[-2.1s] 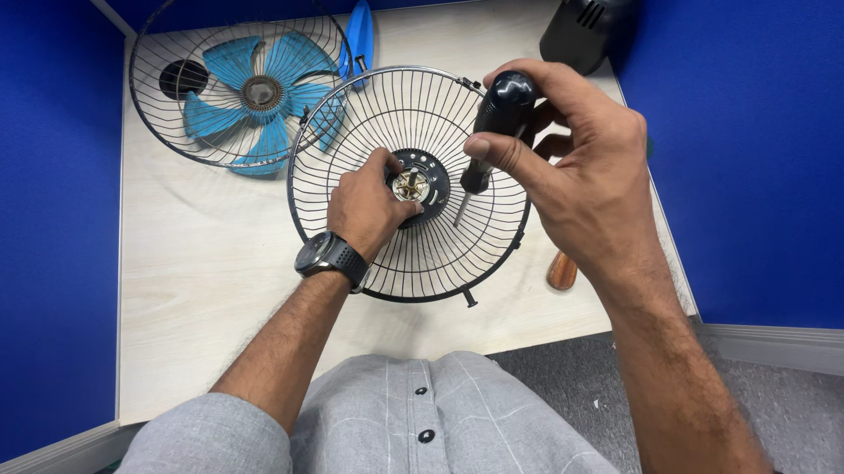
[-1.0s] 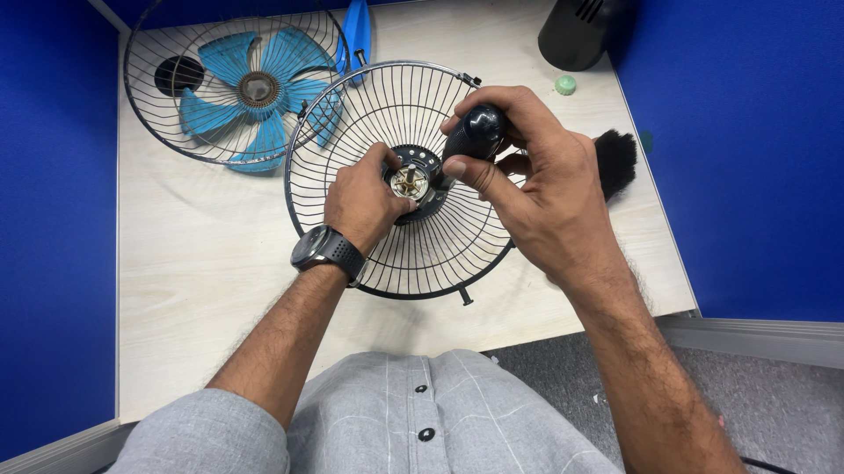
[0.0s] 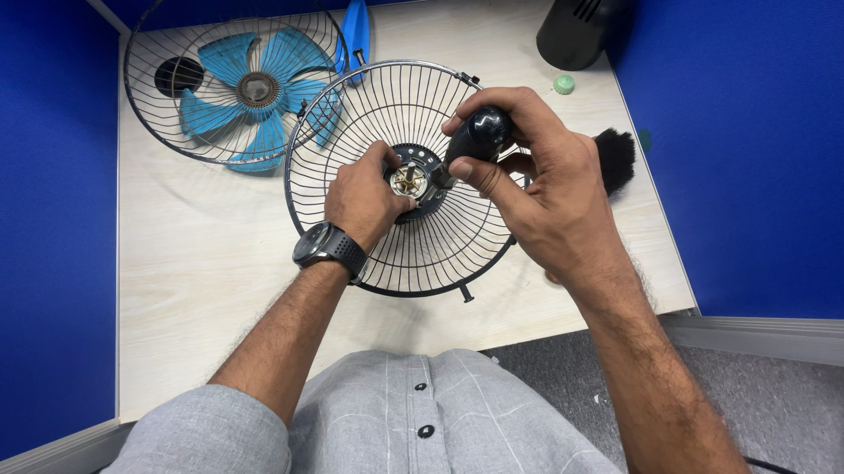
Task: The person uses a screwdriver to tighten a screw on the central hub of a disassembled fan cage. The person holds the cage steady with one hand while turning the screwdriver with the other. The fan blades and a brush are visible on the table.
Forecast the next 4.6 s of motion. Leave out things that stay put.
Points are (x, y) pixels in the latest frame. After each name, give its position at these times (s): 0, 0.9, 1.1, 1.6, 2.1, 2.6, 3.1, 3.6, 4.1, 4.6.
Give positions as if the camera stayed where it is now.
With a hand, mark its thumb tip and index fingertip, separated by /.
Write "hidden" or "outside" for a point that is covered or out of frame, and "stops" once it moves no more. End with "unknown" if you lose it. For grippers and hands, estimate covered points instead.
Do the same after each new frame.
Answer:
black-handled screwdriver: (468, 147) (476, 183) (471, 168) (471, 158) (471, 157) (470, 160) (469, 157) (470, 149) (467, 145) (462, 153)
right hand: (455, 168)/(461, 124) (475, 205)/(452, 177) (458, 195)/(452, 151) (479, 176)/(488, 128) (477, 180)/(482, 133) (480, 184)/(474, 135) (477, 179)/(467, 127) (474, 168)/(478, 130) (460, 165)/(475, 128) (471, 173)/(454, 128)

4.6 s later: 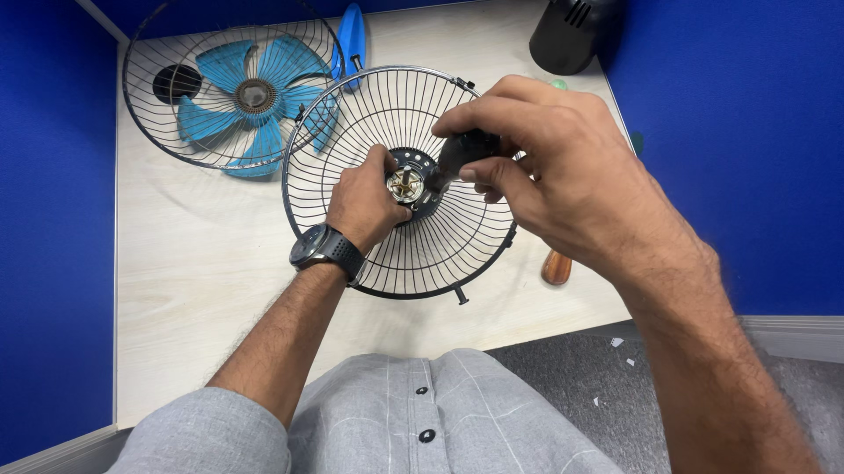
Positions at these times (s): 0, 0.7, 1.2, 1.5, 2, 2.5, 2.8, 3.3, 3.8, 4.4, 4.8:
black-handled screwdriver: (458, 155) (449, 157) (458, 147) (457, 153) (454, 154) (460, 136) (452, 149) (442, 143) (442, 146) (444, 137) (458, 140)
left hand: (409, 216)/(393, 172) (419, 232)/(395, 172) stops
right hand: (467, 175)/(450, 131) (455, 184)/(460, 133) (451, 168)/(464, 128) (464, 170)/(452, 127) (468, 165)/(452, 134) (461, 150)/(470, 121) (453, 165)/(444, 122) (443, 169)/(431, 123) (428, 162)/(445, 126) (416, 162)/(442, 125) (437, 154)/(437, 98)

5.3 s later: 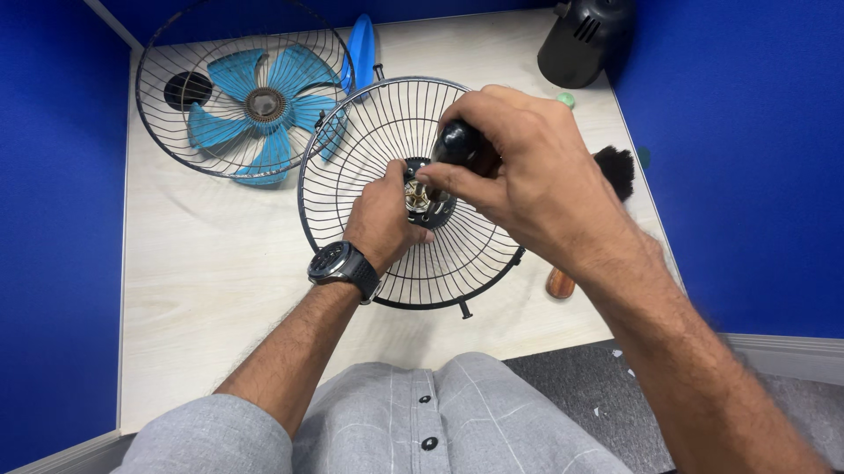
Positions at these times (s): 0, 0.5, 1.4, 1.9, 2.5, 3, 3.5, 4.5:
black-handled screwdriver: (450, 153) (456, 173) (456, 158) (484, 156) (470, 117) (467, 118) (447, 123) (426, 100)
right hand: (427, 171)/(453, 145) (421, 177)/(449, 159) (459, 96)/(448, 153) (502, 83)/(484, 132) (484, 46)/(476, 97) (479, 52)/(472, 102) (444, 63)/(441, 114) (393, 83)/(393, 84)

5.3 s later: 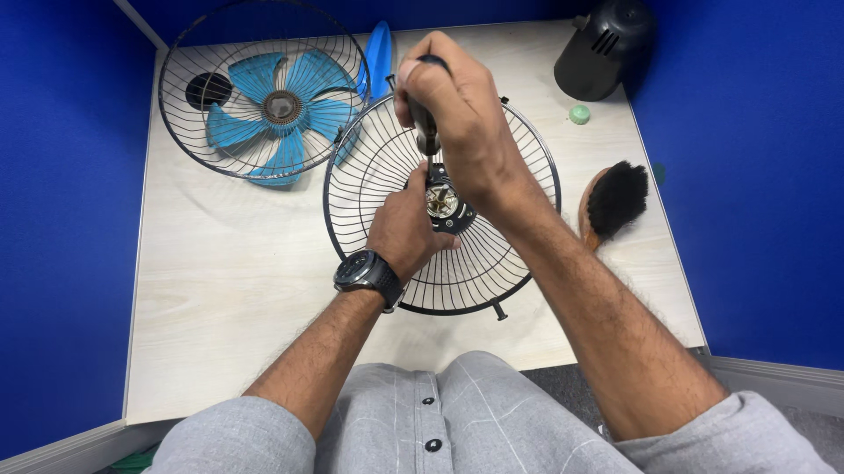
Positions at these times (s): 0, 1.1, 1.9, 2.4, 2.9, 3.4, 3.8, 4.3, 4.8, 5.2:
black-handled screwdriver: (423, 116) (488, 107) (464, 98) (452, 84) (465, 86) (457, 89) (459, 81) (460, 89) (464, 85) (471, 82)
left hand: (457, 248)/(418, 167) (310, 178)/(353, 184) (465, 250)/(423, 176) (470, 249)/(439, 179) (473, 247)/(436, 176) (472, 250)/(438, 179) (470, 246)/(436, 179) stops
right hand: (406, 62)/(401, 93) (486, 70)/(494, 74) (464, 87)/(459, 39) (433, 71)/(439, 38) (452, 63)/(444, 45) (451, 78)/(447, 44) (431, 88)/(469, 40) (433, 92)/(468, 23) (457, 87)/(460, 39) (466, 78)/(459, 37)

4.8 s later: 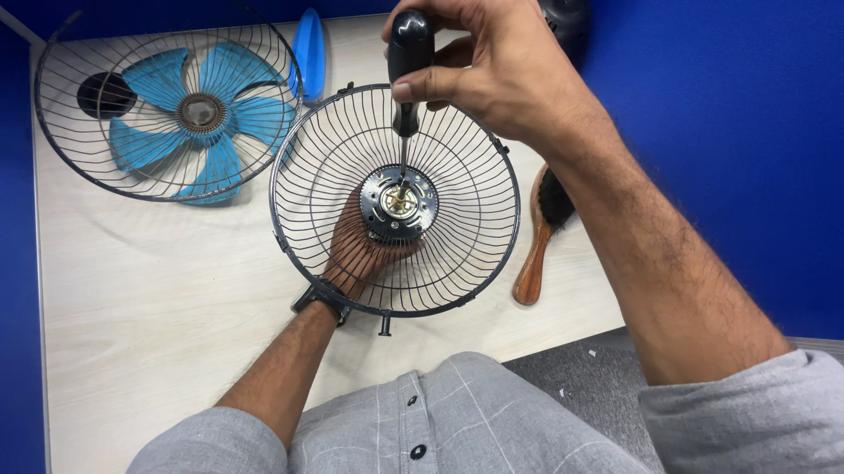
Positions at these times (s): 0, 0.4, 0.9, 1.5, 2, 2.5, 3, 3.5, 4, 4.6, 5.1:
black-handled screwdriver: (407, 90) (414, 86) (405, 90) (414, 99) (401, 100) (430, 96) (406, 94) (403, 102) (419, 89) (410, 91) (403, 99)
right hand: (401, 92)/(398, 44) (409, 82)/(397, 41) (378, 79)/(410, 28) (381, 81)/(371, 56) (373, 65)/(377, 62) (413, 43)/(399, 64) (368, 58)/(414, 81) (365, 45)/(393, 84) (410, 23)/(393, 82) (399, 11)/(404, 78) (404, 19)/(384, 84)

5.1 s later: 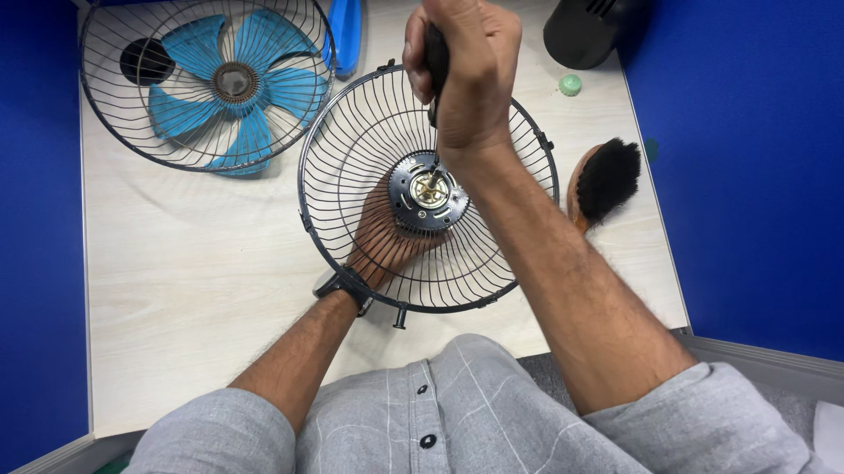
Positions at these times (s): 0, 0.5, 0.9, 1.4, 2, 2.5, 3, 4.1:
black-handled screwdriver: (437, 82) (450, 95) (448, 80) (443, 79) (428, 72) (444, 105) (446, 70) (436, 108)
right hand: outside/(418, 65) (448, 10)/(445, 90) outside/(444, 50) outside/(430, 56) outside/(414, 61) (428, 39)/(427, 102) outside/(428, 80) outside/(432, 57)

